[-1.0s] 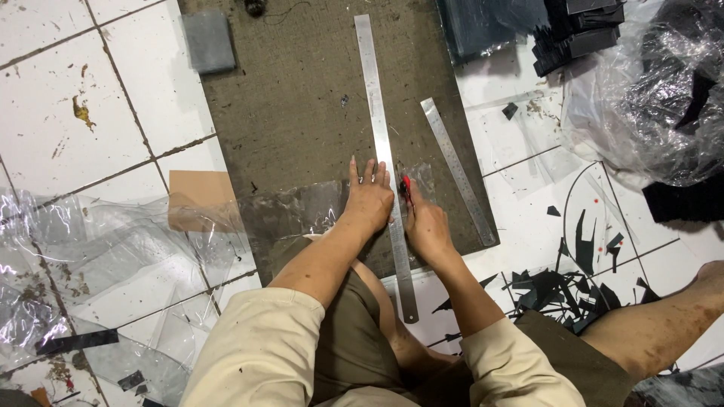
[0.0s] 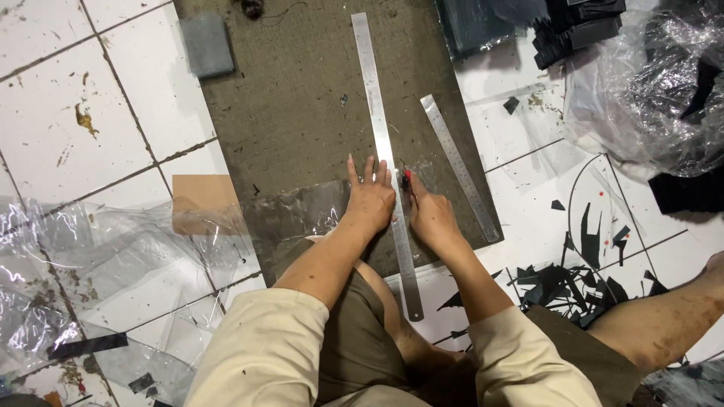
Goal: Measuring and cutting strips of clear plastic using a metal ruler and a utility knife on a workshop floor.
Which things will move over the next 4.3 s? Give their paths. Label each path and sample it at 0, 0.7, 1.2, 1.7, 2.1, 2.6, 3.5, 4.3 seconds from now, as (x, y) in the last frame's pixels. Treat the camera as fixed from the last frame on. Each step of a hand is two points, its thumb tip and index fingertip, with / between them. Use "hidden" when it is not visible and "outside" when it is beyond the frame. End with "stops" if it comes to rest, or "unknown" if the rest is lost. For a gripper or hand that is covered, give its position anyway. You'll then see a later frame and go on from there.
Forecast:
red utility knife: (407, 183) (418, 195) (413, 235) (405, 184) (413, 240) (403, 178) (539, 198) (552, 211)
small cut piece of clear plastic: hidden hidden (419, 186) (419, 186) (419, 186) (419, 186) (419, 186) (192, 24)
left hand: (393, 221)/(386, 174) (391, 221)/(385, 174) (392, 220)/(386, 172) (390, 224)/(383, 176) (391, 218)/(385, 171) (391, 218)/(384, 171) (413, 201)/(403, 159) (159, 11)/(156, 2)
right hand: (413, 200)/(409, 174) (425, 219)/(424, 191) (416, 259)/(411, 224) (413, 202)/(409, 177) (425, 263)/(417, 229) (409, 195)/(405, 170) (526, 217)/(538, 193) (433, 206)/(441, 188)

